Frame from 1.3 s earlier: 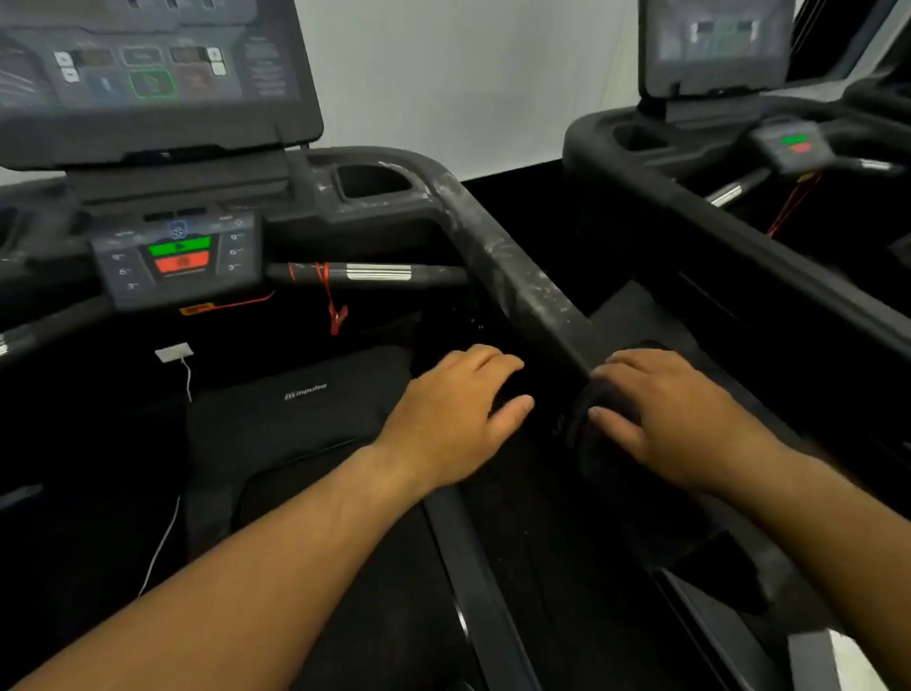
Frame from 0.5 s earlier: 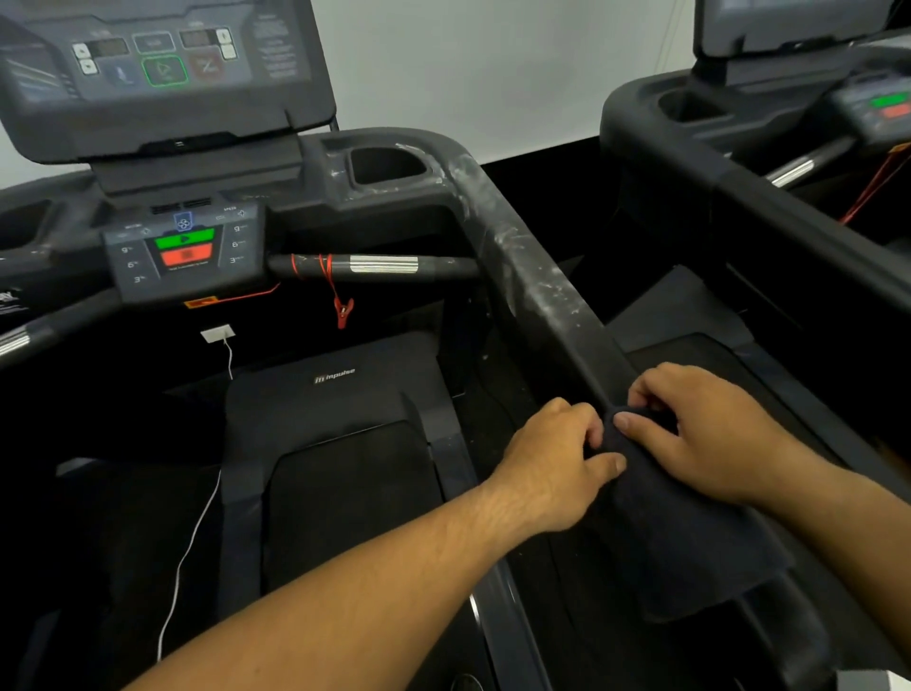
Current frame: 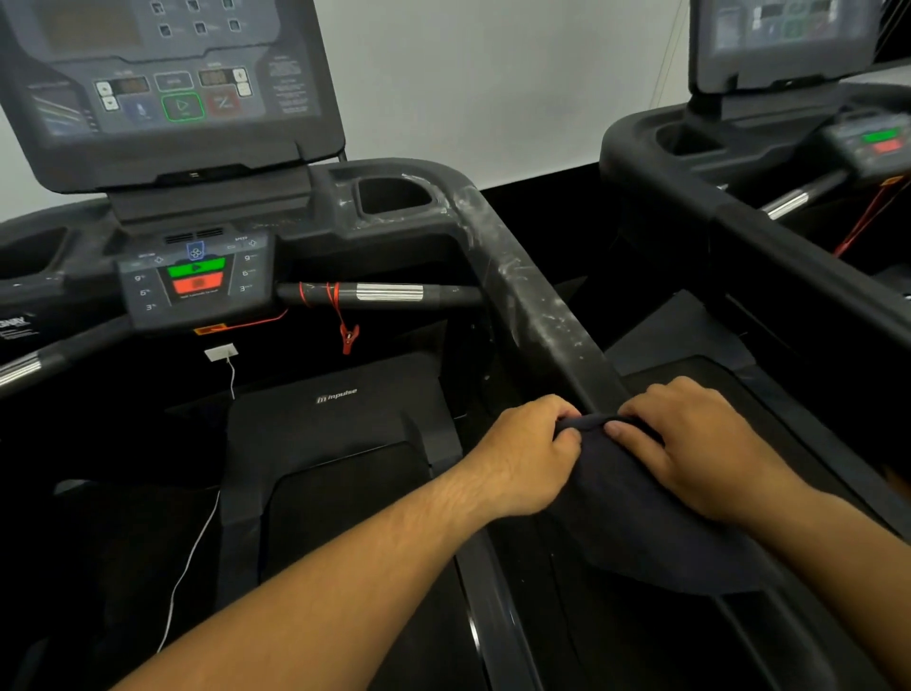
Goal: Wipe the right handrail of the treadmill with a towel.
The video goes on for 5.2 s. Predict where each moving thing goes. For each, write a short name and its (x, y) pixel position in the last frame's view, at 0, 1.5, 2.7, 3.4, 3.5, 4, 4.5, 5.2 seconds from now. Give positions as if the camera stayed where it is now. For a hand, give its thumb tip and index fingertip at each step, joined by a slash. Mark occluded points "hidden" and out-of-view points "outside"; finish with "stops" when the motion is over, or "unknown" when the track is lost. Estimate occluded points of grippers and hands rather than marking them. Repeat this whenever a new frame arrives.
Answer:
dark navy towel: (648, 513) (403, 362) (428, 379) (419, 368) (420, 368) (521, 331) (645, 219) (595, 380)
left hand: (581, 420)/(591, 416) (305, 344)/(322, 356) (445, 314)/(448, 333) (421, 302)/(428, 312) (411, 298)/(416, 306) (483, 289)/(483, 304) (603, 231)/(599, 162) (591, 390)/(604, 377)
right hand: (608, 426)/(611, 429) (433, 284)/(436, 300) (483, 350)/(440, 306) (451, 406)/(446, 384) (458, 402)/(467, 385) (566, 313)/(577, 295) (684, 243)/(708, 238) (580, 422)/(586, 341)

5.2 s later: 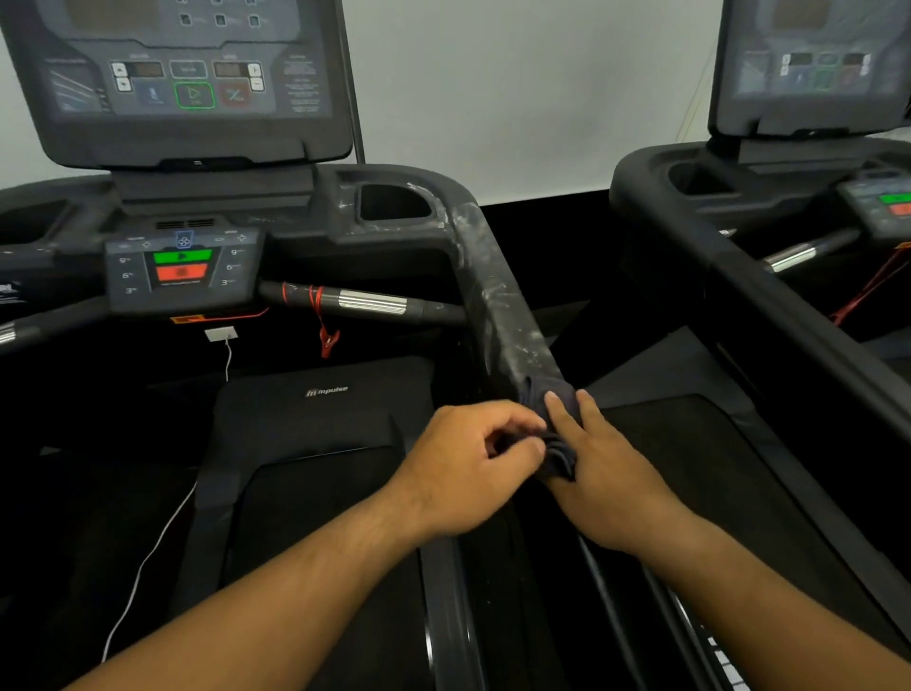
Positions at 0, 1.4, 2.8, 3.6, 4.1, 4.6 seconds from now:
dark navy towel: (548, 425) (510, 350) (519, 379) (501, 339) (488, 291) (482, 287)
left hand: (538, 437)/(553, 425) (433, 366)/(434, 348) (453, 375)/(453, 358) (435, 350)/(435, 335) (428, 330)/(423, 304) (403, 314)/(396, 285)
right hand: (531, 464)/(550, 380) (499, 357)/(512, 319) (511, 409)/(526, 354) (495, 344)/(505, 310) (479, 296)/(500, 271) (471, 288)/(496, 263)

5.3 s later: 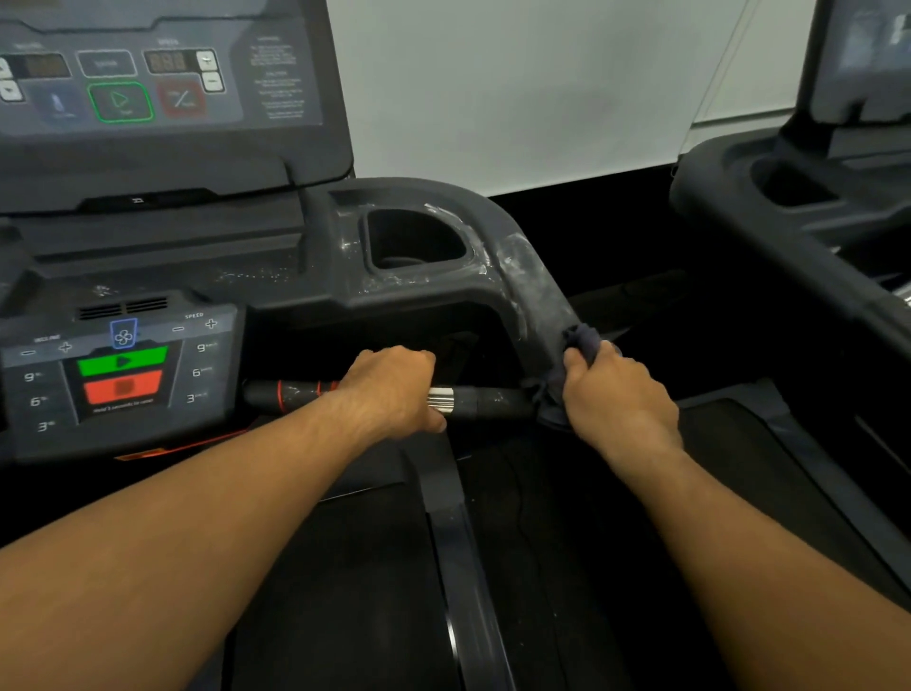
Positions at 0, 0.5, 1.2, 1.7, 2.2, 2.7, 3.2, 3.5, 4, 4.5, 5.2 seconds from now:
dark navy towel: (567, 370) (566, 385) (563, 375) (557, 385) (546, 326) (507, 279) (537, 332) (509, 274) (499, 263) (503, 246) (494, 284)
left hand: (447, 418)/(430, 378) (434, 423)/(434, 394) (435, 419)/(432, 393) (432, 417)/(431, 397) (434, 416)/(431, 392) (439, 405)/(436, 383) stops
right hand: (577, 344)/(600, 358) (560, 397)/(565, 345) (555, 380)/(570, 333) (550, 399)/(559, 344) (557, 303)/(572, 310) (493, 294)/(509, 250) (526, 345)/(537, 295) (499, 274)/(516, 243) (491, 263)/(508, 234) (502, 221)/(519, 234) (495, 312)/(473, 277)

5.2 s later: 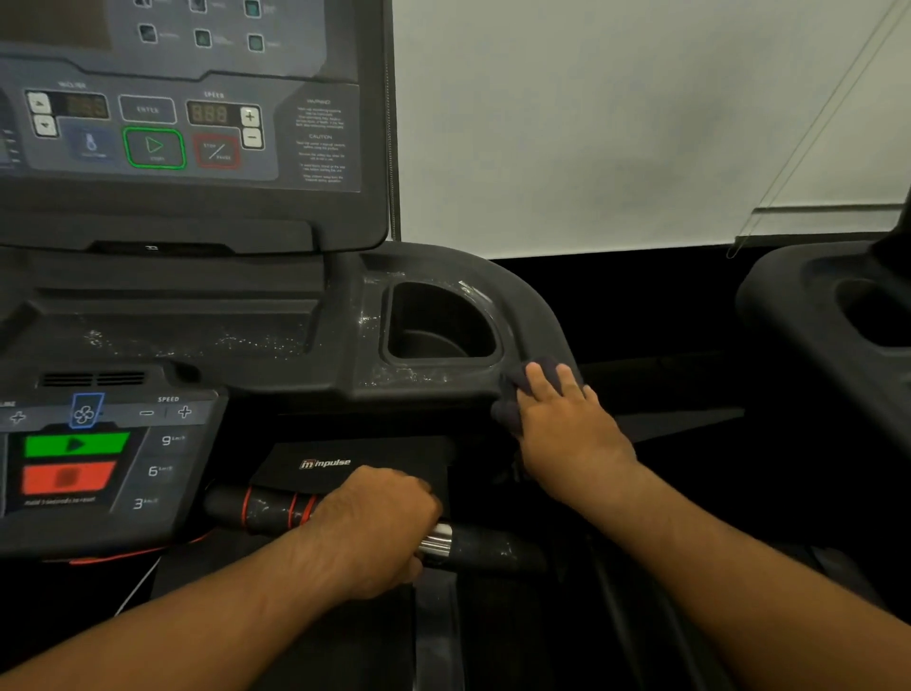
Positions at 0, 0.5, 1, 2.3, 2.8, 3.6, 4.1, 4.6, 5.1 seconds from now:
dark navy towel: (521, 396) (505, 367) (519, 383) (479, 309) (506, 379) (546, 541) (444, 543) stops
left hand: (431, 549)/(437, 513) (431, 541)/(435, 507) (430, 555)/(435, 515) (426, 541)/(432, 510) (428, 558)/(427, 513) (426, 573)/(420, 532) (392, 557)/(401, 503) (389, 552)/(396, 509) (391, 552)/(393, 509)
right hand: (517, 432)/(498, 383) (473, 414)/(504, 322) (518, 421)/(525, 367) (452, 286)/(456, 267) (490, 366)/(500, 331) (526, 594)/(536, 538) (460, 582)/(449, 505) (471, 563)/(467, 512) (462, 571)/(458, 525)

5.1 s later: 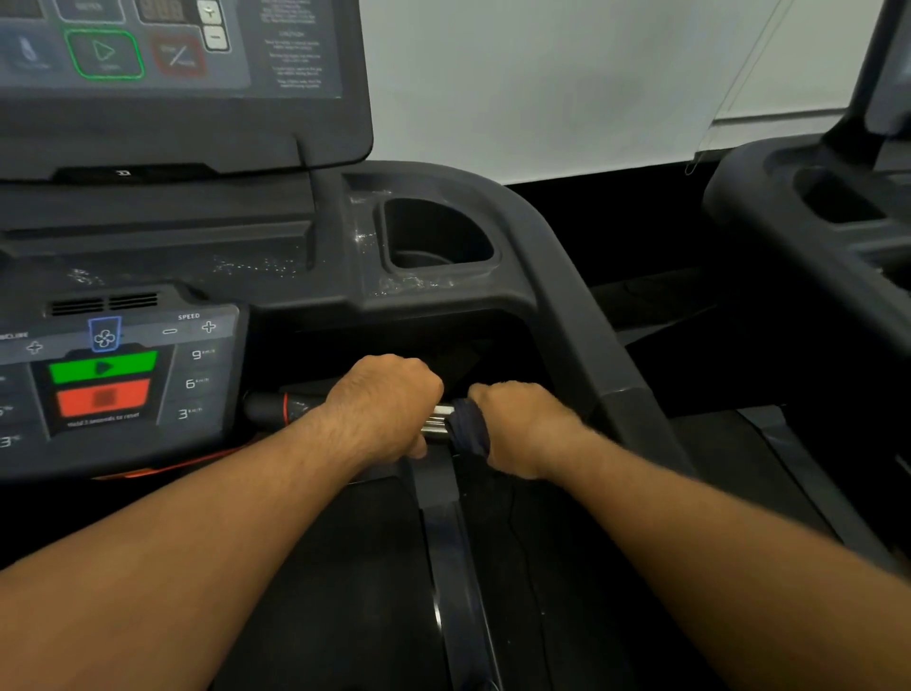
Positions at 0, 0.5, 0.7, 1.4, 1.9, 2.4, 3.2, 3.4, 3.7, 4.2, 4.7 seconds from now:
dark navy towel: (473, 427) (445, 424) (407, 422) (392, 429) (479, 428) (467, 405) (362, 374) (363, 374) (367, 395) (351, 406) (343, 407)
left hand: (426, 437)/(421, 403) (346, 444)/(336, 329) (334, 460)/(330, 347) (349, 399)/(358, 356) (482, 449)/(471, 377) (462, 388)/(438, 392) (369, 364)/(338, 398) (366, 372)/(338, 396) (362, 406)/(334, 395) (354, 432)/(339, 390) (344, 444)/(334, 388)
right hand: (489, 449)/(479, 413) (440, 470)/(446, 432) (385, 460)/(400, 403) (402, 496)/(392, 349) (494, 470)/(476, 419) (493, 454)/(481, 430) (407, 458)/(411, 421) (408, 455)/(411, 421) (409, 450)/(415, 421) stops

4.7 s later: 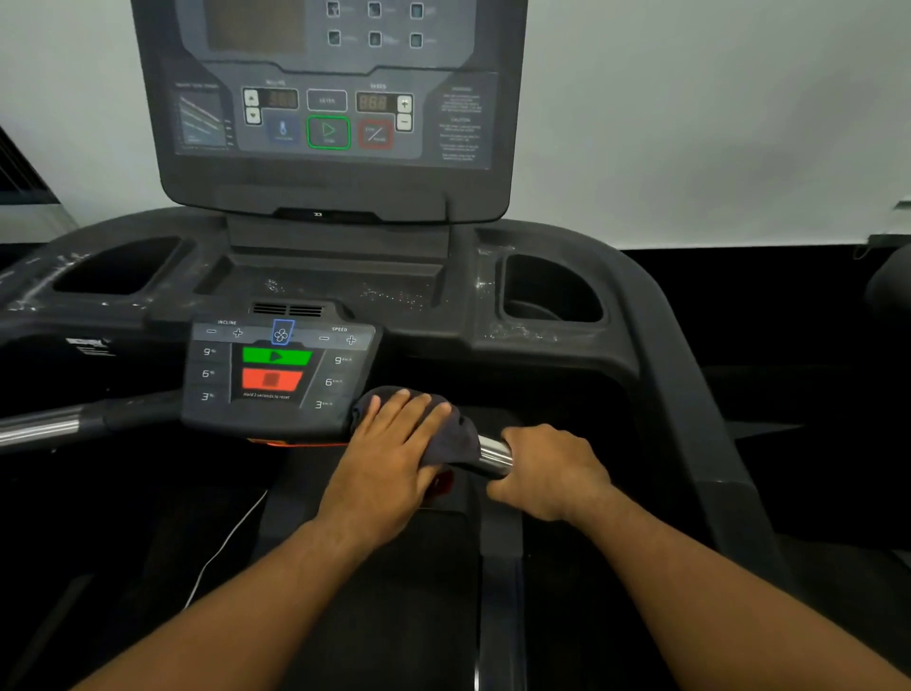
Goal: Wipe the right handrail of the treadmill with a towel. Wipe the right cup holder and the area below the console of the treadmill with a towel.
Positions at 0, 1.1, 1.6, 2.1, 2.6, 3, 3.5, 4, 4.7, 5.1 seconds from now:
dark navy towel: (438, 430) (474, 259) (502, 261) (552, 230) (625, 251) (590, 311) (554, 322) (533, 335) (485, 325) (483, 327)
left hand: (433, 464)/(434, 412) (463, 194)/(482, 216) (465, 165)/(524, 227) (499, 235)/(532, 217) (588, 249)/(615, 247) (520, 333)/(530, 295) (488, 340)/(456, 287) (469, 335)/(451, 272) (456, 334)/(448, 280) (445, 311)/(449, 281)
right hand: (489, 483)/(500, 458) (483, 250)/(477, 243) (530, 201)/(503, 216) (598, 149)/(609, 208) (604, 264)/(635, 247) (596, 338)/(593, 297) (536, 355)/(545, 295) (525, 361)/(535, 319) (468, 342)/(482, 294) (462, 347)/(476, 302)

